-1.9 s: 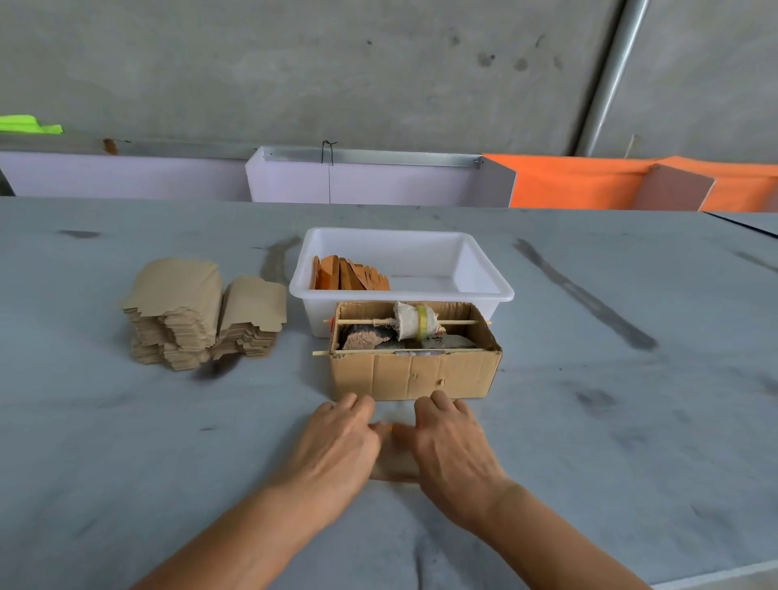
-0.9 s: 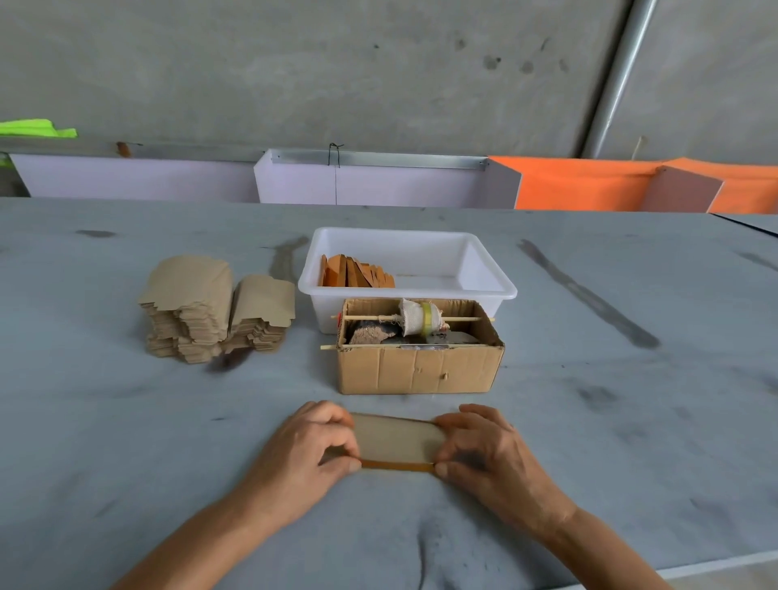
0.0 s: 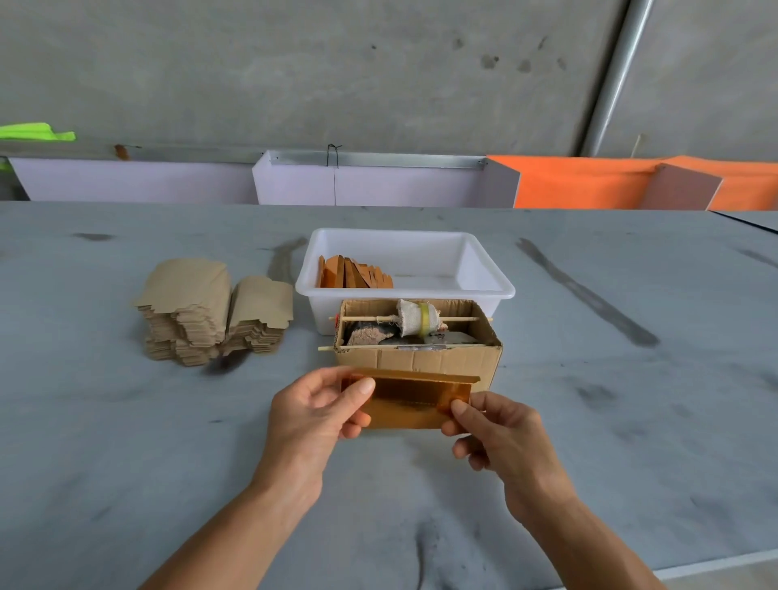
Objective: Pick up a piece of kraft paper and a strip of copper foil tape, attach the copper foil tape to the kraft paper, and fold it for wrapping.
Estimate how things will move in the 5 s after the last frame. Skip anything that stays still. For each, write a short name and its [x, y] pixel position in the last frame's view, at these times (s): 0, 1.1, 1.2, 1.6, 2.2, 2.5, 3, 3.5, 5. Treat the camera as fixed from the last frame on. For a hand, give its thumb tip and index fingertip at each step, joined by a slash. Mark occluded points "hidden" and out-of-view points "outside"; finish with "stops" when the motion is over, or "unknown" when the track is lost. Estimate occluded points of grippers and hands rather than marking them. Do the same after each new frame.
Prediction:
copper foil kraft paper blank: [408, 400] [408, 382] [408, 383] [407, 388] [411, 387] [405, 384] [427, 376] [443, 399] [426, 397]
left hand: [371, 384]/[363, 376] [381, 388]/[372, 407] [382, 391]/[375, 404] [385, 402]/[380, 391] [414, 396]/[390, 379] [391, 389]/[380, 381] [387, 396]/[388, 386] [413, 417]/[415, 407] [411, 429]/[419, 403]
right hand: [453, 405]/[446, 414] [441, 410]/[442, 409] [440, 408]/[441, 406] [442, 407]/[461, 392] [410, 402]/[428, 391] [439, 396]/[441, 404] [454, 393]/[460, 387] [445, 405]/[432, 394] [439, 399]/[448, 404]

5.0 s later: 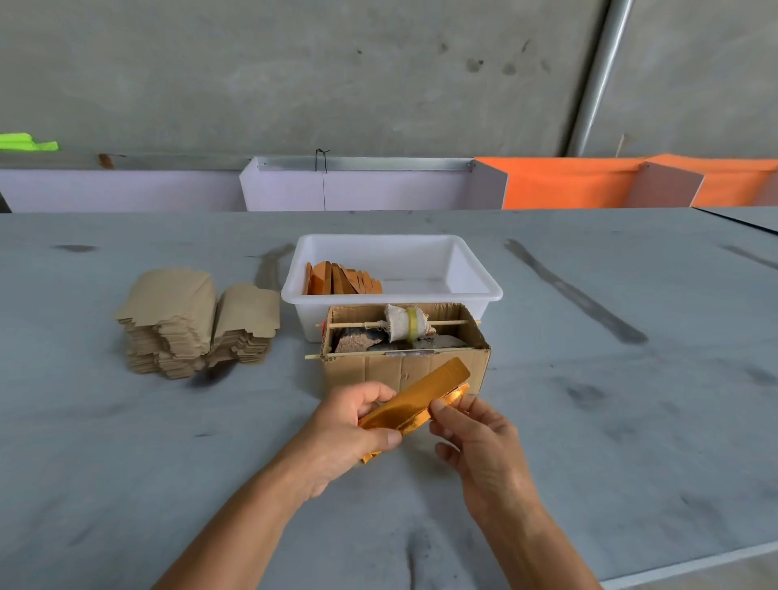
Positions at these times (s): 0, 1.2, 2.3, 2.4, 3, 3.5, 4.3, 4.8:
copper foil kraft paper blank: [415, 403] [381, 378] [375, 380] [375, 381] [378, 384] [375, 380] [382, 372] [383, 373]
left hand: [400, 436]/[407, 409] [380, 388]/[376, 388] [370, 385]/[368, 386] [371, 386]/[368, 389] [374, 390]/[370, 392] [373, 388]/[369, 388] [378, 377]/[372, 376] [376, 378]/[371, 380]
right hand: [427, 405]/[436, 410] [408, 395]/[406, 396] [418, 340]/[433, 333] [416, 337]/[432, 332] [416, 335]/[432, 326] [408, 329]/[429, 322] [420, 329]/[431, 315] [414, 353]/[430, 344]

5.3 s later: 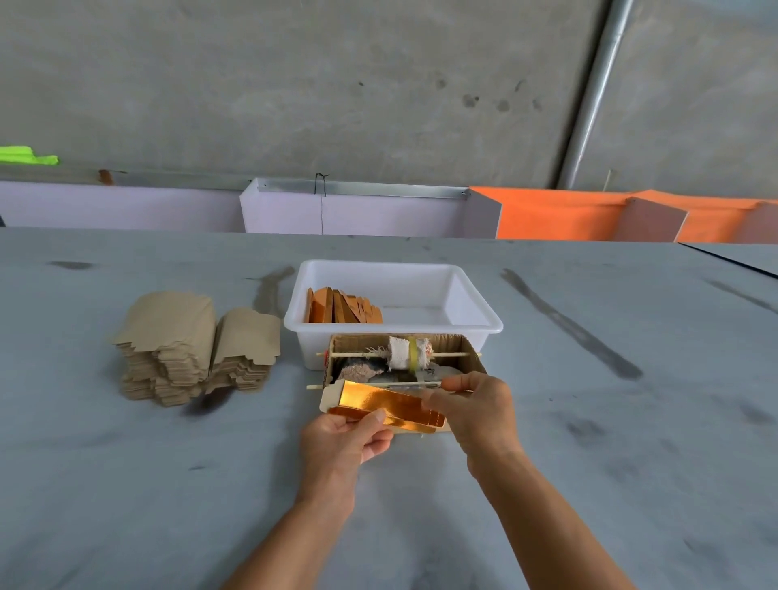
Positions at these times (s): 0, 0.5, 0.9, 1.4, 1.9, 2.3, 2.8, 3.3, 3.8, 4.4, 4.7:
copper foil kraft paper blank: [385, 406] [379, 408] [377, 409] [373, 410] [378, 411] [377, 411] [374, 413] [372, 420] [369, 426] [372, 411] [381, 411]
left hand: [383, 413]/[377, 416] [378, 416]/[373, 418] [376, 417]/[370, 419] [374, 417]/[371, 418] [383, 416]/[384, 418] [385, 420]/[388, 422] [384, 424]/[386, 426] [382, 423]/[381, 423] [389, 424]/[373, 418] [382, 404]/[360, 400] [387, 404]/[371, 404]
right hand: [419, 389]/[430, 389] [419, 395]/[431, 399] [421, 396]/[429, 401] [426, 407]/[430, 406] [391, 424]/[397, 420] [388, 423]/[390, 422] [388, 426]/[386, 419] [388, 433]/[383, 427] [381, 446]/[396, 431] [380, 444]/[409, 428] [388, 442]/[412, 432]

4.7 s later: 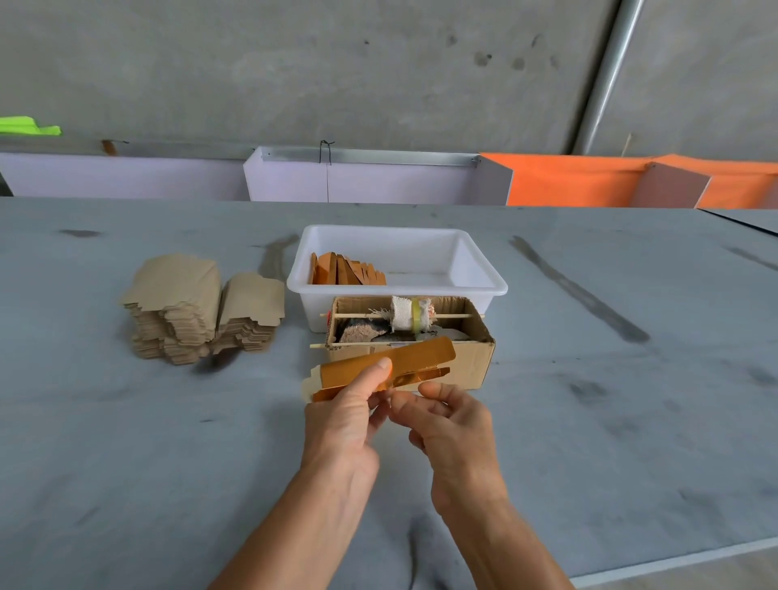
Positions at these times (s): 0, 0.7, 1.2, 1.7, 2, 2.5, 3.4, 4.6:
copper foil kraft paper blank: [383, 367] [398, 397] [408, 393] [417, 384] [412, 373] [385, 312] [327, 243] [311, 255]
left hand: [389, 360]/[373, 361] [407, 391]/[389, 386] [407, 394]/[394, 393] [390, 385]/[377, 386] [383, 384]/[372, 379] [353, 332]/[353, 334] [318, 260]/[316, 256] [281, 288]/[292, 262]
right hand: [389, 395]/[413, 386] [404, 420]/[403, 407] [408, 397]/[420, 403] [404, 385]/[421, 385] [409, 364]/[420, 372] [369, 322]/[371, 325] [351, 261]/[342, 257] [313, 260]/[312, 272]

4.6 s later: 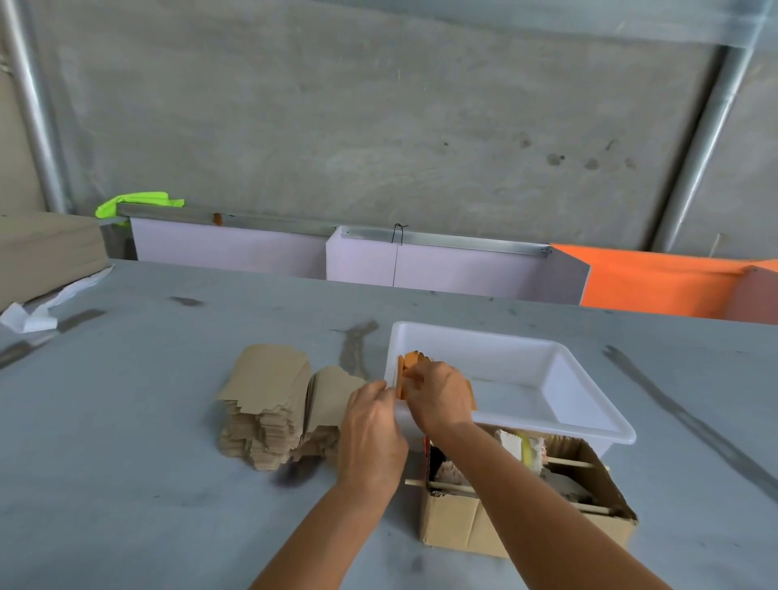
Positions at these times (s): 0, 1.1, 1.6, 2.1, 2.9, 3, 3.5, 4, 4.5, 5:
copper foil kraft paper blank: [332, 394] [340, 388] [339, 387] [377, 406] outside outside outside outside outside outside
left hand: [379, 405]/[391, 374] [273, 422]/[279, 385] [288, 426]/[289, 391] [355, 383]/[338, 351] outside outside outside outside outside outside
right hand: [411, 372]/[406, 384] [333, 424]/[327, 428] [343, 409]/[339, 406] [420, 394]/[417, 405] outside outside outside outside outside outside

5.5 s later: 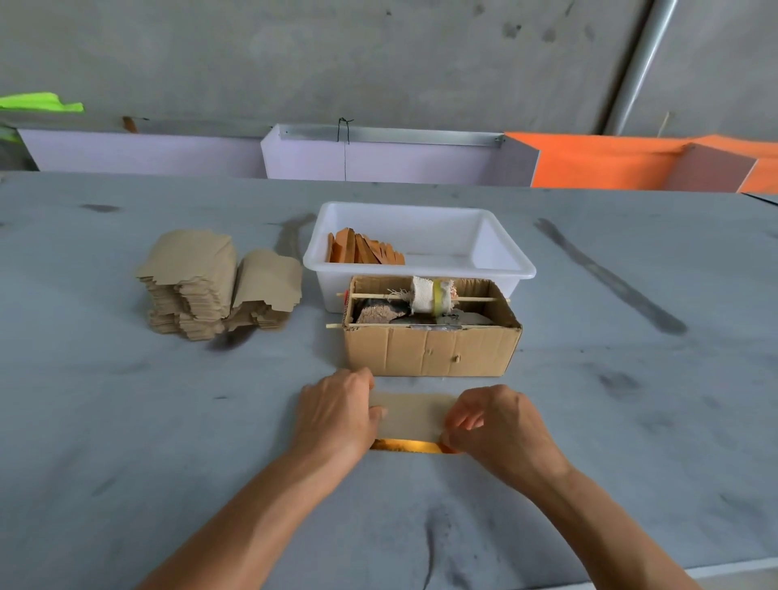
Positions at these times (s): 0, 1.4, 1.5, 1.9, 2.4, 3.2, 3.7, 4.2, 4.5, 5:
copper foil kraft paper blank: [411, 422] [405, 445] [406, 444] [413, 443] [400, 444] [414, 331] [427, 305] [424, 304] [425, 306] [420, 323]
left hand: [387, 393]/[374, 374] [357, 409]/[359, 430] [349, 427]/[352, 444] [365, 446]/[364, 456] [383, 469]/[385, 424] [373, 308]/[380, 311] [390, 299]/[366, 281] [387, 311]/[384, 317] [389, 325]/[383, 319] [389, 336]/[383, 331]
right hand: [444, 432]/[444, 430] [455, 440]/[437, 443] [462, 449]/[430, 447] [468, 438]/[425, 435] [440, 455]/[433, 424] [454, 320]/[452, 321] [473, 311]/[462, 317] [473, 319]/[462, 321] [464, 333]/[462, 331] [457, 358]/[480, 357]

